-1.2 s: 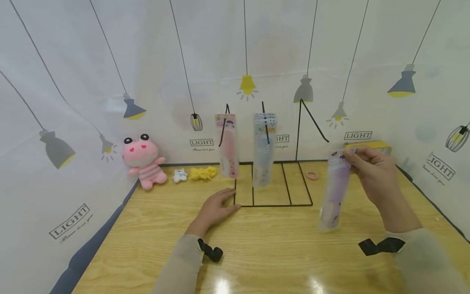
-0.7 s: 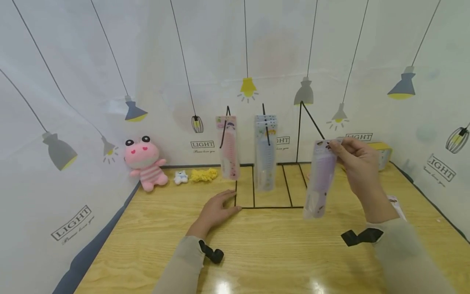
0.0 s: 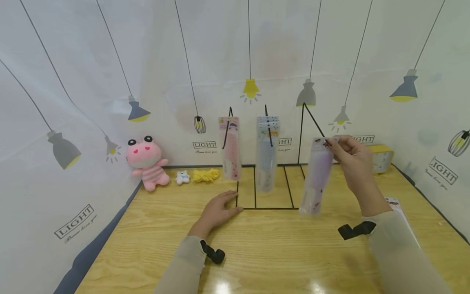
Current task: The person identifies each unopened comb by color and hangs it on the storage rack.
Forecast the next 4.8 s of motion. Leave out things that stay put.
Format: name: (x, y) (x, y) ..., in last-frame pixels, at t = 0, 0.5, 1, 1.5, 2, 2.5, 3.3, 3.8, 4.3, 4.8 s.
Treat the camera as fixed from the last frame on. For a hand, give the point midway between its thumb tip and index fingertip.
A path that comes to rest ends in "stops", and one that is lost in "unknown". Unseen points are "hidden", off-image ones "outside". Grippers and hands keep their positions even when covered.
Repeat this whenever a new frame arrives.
purple comb in clear packaging: (317, 176) (308, 153) (301, 147) (306, 149) stops
purple comb in clear packaging: (406, 228) (406, 228) (406, 228) (406, 228) (406, 228) (407, 240) (381, 200) hidden (347, 180) (345, 179)
right hand: (325, 144) (315, 125) (314, 124) (325, 140) (366, 185) (389, 211) (371, 180) (339, 151) (331, 167) (331, 167)

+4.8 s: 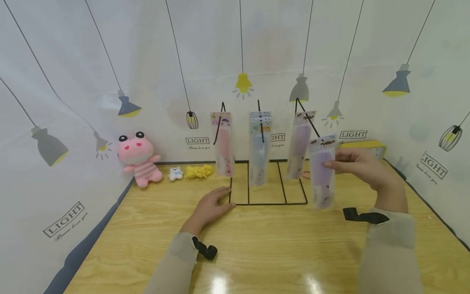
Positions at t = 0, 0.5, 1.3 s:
purple comb in clear packaging: (322, 171) (314, 162) (304, 153)
right hand: (323, 163) (315, 161) (308, 158)

